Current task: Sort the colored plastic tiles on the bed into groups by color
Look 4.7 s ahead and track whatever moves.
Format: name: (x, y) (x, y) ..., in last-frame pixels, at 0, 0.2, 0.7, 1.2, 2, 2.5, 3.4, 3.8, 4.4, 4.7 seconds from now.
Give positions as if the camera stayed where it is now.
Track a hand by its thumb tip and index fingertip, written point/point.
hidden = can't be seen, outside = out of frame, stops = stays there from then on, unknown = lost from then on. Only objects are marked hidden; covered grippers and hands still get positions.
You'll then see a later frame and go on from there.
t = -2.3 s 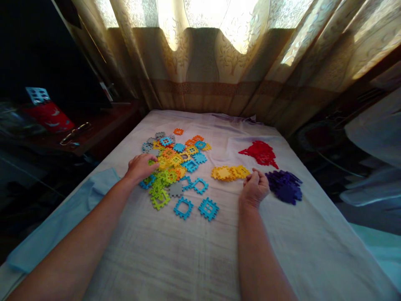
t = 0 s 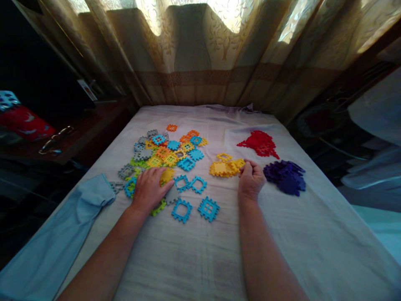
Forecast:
solid yellow tile: (167, 176) (168, 175) (193, 169) (216, 160) (212, 159) stops
yellow plastic tile: hidden hidden hidden hidden (172, 159) (173, 157) (217, 165) stops
yellow cutout tile: hidden hidden hidden hidden hidden hidden hidden hidden (157, 159) (199, 162)
left hand: (170, 180)/(165, 171) (170, 180)/(166, 169) (193, 176)/(191, 163) (219, 165)/(218, 157) (176, 162)/(174, 152) (177, 162)/(174, 151) (215, 168)/(215, 158) (162, 165)/(157, 154) (164, 164)/(161, 151) (199, 168)/(198, 153)

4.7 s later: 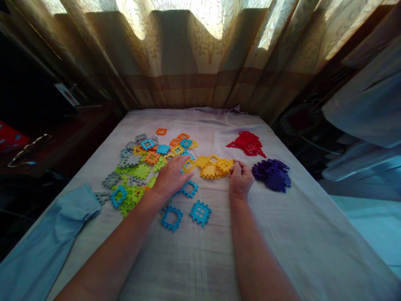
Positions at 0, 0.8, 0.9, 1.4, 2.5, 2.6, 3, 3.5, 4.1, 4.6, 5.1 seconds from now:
yellow cutout tile: (189, 166) (210, 164) (210, 164) (210, 164) hidden hidden hidden hidden hidden hidden hidden
yellow cutout tile: hidden (173, 156) (171, 158) (169, 159) (213, 163) (217, 163) (215, 163) hidden hidden hidden hidden
yellow cutout tile: hidden hidden hidden hidden (178, 150) (178, 150) (178, 150) (179, 149) (179, 149) (206, 154) (207, 154)
left hand: (189, 172)/(188, 157) (177, 163)/(176, 154) (172, 163)/(171, 155) (171, 164)/(168, 155) (214, 169)/(212, 156) (219, 169)/(216, 155) (213, 166)/(210, 158) (178, 157)/(176, 151) (179, 155)/(178, 146) (205, 156)/(204, 147) (189, 149)/(188, 147)

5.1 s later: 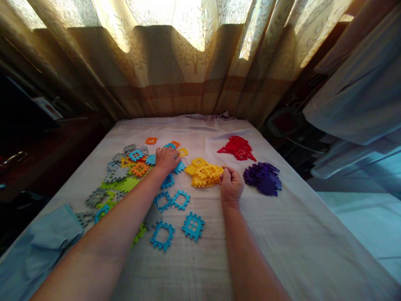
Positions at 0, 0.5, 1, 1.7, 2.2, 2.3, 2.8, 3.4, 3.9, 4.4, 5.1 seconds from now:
yellow plastic tile: (184, 152) (186, 153) (202, 161) (200, 161) (200, 161) (200, 161) (200, 161) (200, 161) hidden hidden hidden
yellow lattice tile: hidden hidden hidden hidden hidden hidden (132, 154) (139, 147) (202, 158) stops
left hand: (180, 158)/(180, 156) (183, 157)/(182, 157) (197, 163)/(197, 162) (130, 161)/(138, 158) (131, 160)/(130, 157) (133, 159)/(132, 156) (134, 157)/(133, 154) (136, 146)/(135, 145) (197, 155)/(197, 154) (159, 159)/(161, 157) (128, 166)/(127, 163)

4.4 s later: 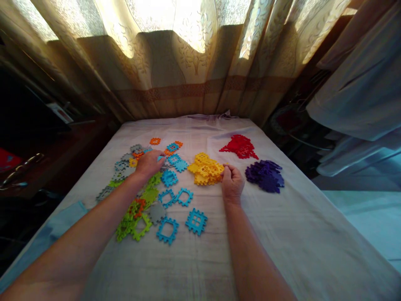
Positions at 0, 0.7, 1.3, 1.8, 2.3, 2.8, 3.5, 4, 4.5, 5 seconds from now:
yellow plastic tile: (133, 163) (133, 161) (182, 159) hidden hidden hidden hidden hidden hidden hidden
pile of yellow tiles: (206, 170) (206, 170) (206, 170) (205, 168) (202, 164) (204, 149) (196, 146) (195, 141) (202, 141) (198, 138)
left hand: (163, 158)/(164, 156) (134, 165)/(133, 162) (180, 160)/(179, 160) (176, 179)/(177, 172) (156, 196)/(158, 189) stops
right hand: (226, 167)/(222, 166) (226, 167)/(223, 166) (226, 167)/(222, 166) (207, 171)/(216, 159) (191, 176)/(197, 161) (188, 151)/(198, 143) (192, 156)/(207, 146) (188, 146)/(195, 136) (188, 144)/(190, 140) (194, 148)/(199, 137)

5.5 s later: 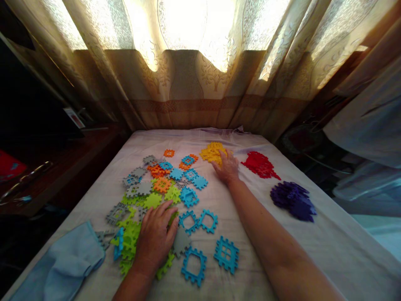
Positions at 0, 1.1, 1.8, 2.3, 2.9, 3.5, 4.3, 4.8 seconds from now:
blue four-pane window tile: (226, 254) (226, 254) (223, 254) (236, 250) (240, 206) (245, 210) stops
blue arch frame tile: (194, 265) (194, 265) (194, 265) (194, 265) (194, 265) (195, 269) (252, 219) (250, 213)
left hand: (175, 218)/(177, 210) (176, 218)/(177, 212) (168, 247)/(172, 235) (168, 299)/(174, 283) (167, 294)/(173, 284) (167, 295)/(174, 285) (150, 290)/(157, 273) (136, 269)/(135, 250)
right hand: (213, 162)/(218, 152) (211, 186)/(208, 178) (217, 258)/(217, 234) (231, 251)/(231, 231) (237, 208)/(238, 198) (201, 267)/(199, 250) (245, 222)/(251, 210) (246, 215)/(250, 207)

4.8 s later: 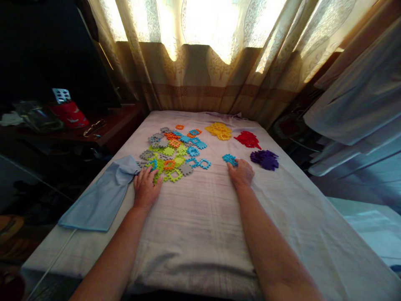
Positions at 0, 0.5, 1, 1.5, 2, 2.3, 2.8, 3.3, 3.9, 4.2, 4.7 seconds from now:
blue square frame tile: (152, 166) (161, 167) (163, 169) (156, 156) (202, 166) (216, 159) (231, 157) (230, 155) hidden hidden hidden
blue square frame tile: (205, 164) (205, 164) (205, 164) (205, 164) (205, 164) (205, 164) (205, 164) (205, 163) (224, 152) stops
left hand: (160, 178)/(159, 171) (168, 181)/(168, 170) (163, 174)/(159, 163) (158, 161)/(156, 149) (200, 173)/(202, 158) (197, 173)/(198, 161) (179, 173)/(182, 168) (174, 173)/(182, 168) stops
right hand: (230, 163)/(233, 161) (230, 165)/(228, 160) (218, 168)/(214, 163) (218, 167)/(214, 163) (205, 166)/(204, 164) (221, 159)/(221, 157) (237, 153)/(238, 151) (205, 167)/(206, 161) (224, 157)/(226, 154) (222, 158)/(224, 156) (198, 166)/(197, 160)

